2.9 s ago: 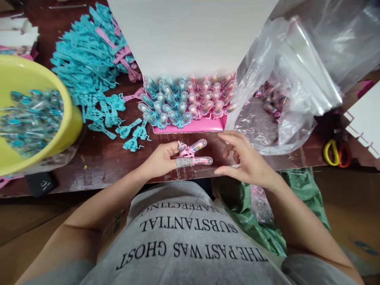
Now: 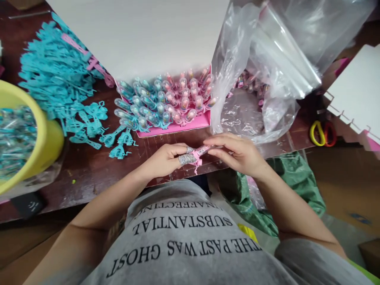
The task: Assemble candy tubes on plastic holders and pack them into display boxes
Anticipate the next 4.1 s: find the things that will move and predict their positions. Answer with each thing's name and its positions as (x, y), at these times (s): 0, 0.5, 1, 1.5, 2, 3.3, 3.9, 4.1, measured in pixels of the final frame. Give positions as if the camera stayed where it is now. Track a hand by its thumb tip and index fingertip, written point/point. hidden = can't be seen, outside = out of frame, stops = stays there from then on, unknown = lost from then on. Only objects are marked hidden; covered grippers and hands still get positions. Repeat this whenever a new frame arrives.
pink plastic holder: (197, 161) (202, 159) (208, 149) (198, 151) (197, 148) (201, 168) (206, 118) (218, 118)
clear candy tube with pink cap: (202, 150) (208, 152) (219, 146) (208, 142) (203, 137) (222, 162) (208, 112) (222, 115)
left hand: (193, 158)/(198, 164) (199, 155)/(202, 163) (202, 150)/(208, 153) (203, 155)/(202, 151) (209, 152)/(205, 150) (208, 164)/(204, 167) (191, 119)/(192, 117) (202, 121)/(202, 119)
right hand: (208, 153)/(201, 146) (219, 157)/(208, 153) (220, 152)/(217, 145) (233, 90)/(232, 83) (234, 120)/(231, 117) (217, 171)/(205, 159) (207, 118)/(208, 112) (215, 120)/(216, 114)

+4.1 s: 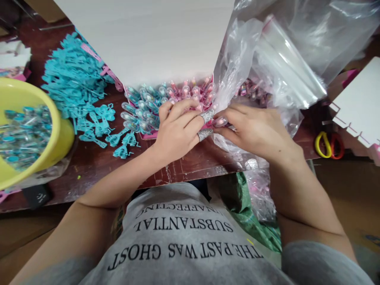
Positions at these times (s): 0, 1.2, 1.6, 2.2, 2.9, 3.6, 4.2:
pink plastic holder: (217, 125) (206, 153) (205, 161) (205, 123) (201, 124) (200, 122) hidden
clear candy tube with pink cap: (220, 122) (209, 144) (205, 147) (206, 119) (201, 120) (200, 118) hidden
left hand: (201, 127)/(202, 125) (192, 151)/(192, 157) (192, 156)/(195, 159) (184, 123)/(186, 125) (158, 106)/(157, 95) (183, 119)/(188, 124) (175, 123)/(182, 127)
right hand: (213, 126)/(215, 121) (207, 155)/(208, 147) (207, 164)/(205, 152) (209, 123)/(206, 119) (204, 122)/(203, 120) (201, 123)/(202, 120) (190, 129)/(190, 123)

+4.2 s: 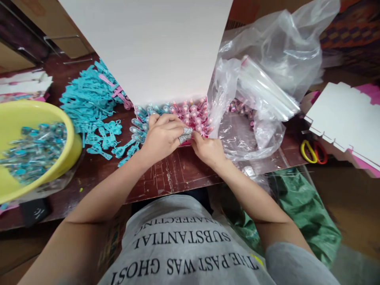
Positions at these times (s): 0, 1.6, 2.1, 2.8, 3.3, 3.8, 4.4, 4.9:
pink printed display box: (173, 113) (171, 118) (172, 122) (167, 117) (168, 117) (167, 122) (171, 122) (171, 119)
right hand: (192, 140)/(191, 135) (210, 114)/(214, 115) (214, 120)/(218, 123) (180, 150)/(178, 145) (176, 143)/(176, 144) (208, 118)/(208, 112) (210, 127)/(213, 129) (208, 128)/(213, 130)

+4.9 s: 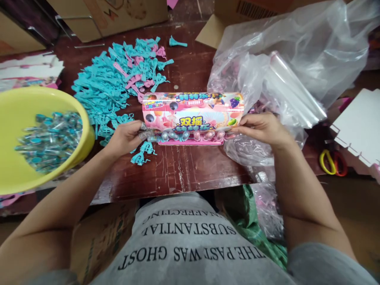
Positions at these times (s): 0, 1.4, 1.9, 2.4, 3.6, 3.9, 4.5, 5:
pink printed display box: (191, 118) (192, 118) (194, 117) (194, 117) (188, 118) (188, 124) stops
left hand: (150, 133)/(149, 137) (153, 136)/(149, 140) (135, 124)/(139, 112) unknown
right hand: (232, 131)/(234, 133) (229, 132)/(230, 134) (245, 126)/(240, 111) (223, 113)/(216, 80) (347, 28)/(346, 38) unknown

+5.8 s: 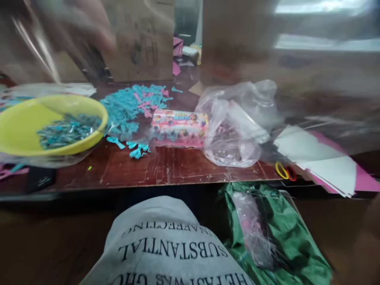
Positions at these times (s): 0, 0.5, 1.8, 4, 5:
pink printed display box: (179, 129) (179, 129) (179, 129) (182, 165) (178, 169)
clear plastic wrapping sleeve: (194, 162) (189, 187) (178, 180) (179, 184) (175, 184)

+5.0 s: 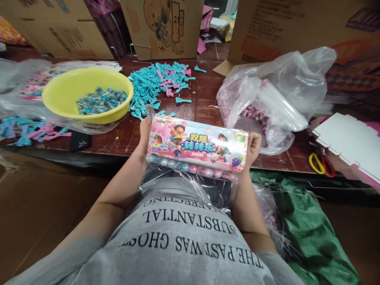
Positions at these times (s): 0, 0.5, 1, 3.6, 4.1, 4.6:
pink printed display box: (197, 147) (196, 126) (200, 124) (200, 124) (200, 121) (200, 129)
clear plastic wrapping sleeve: (194, 161) (196, 123) (195, 118) hidden (199, 114) (197, 123)
right hand: (248, 134)/(244, 138) (278, 98)/(275, 108) (258, 83)/(254, 89) (259, 175)/(257, 169) (259, 103)/(256, 111) (238, 106)/(241, 115)

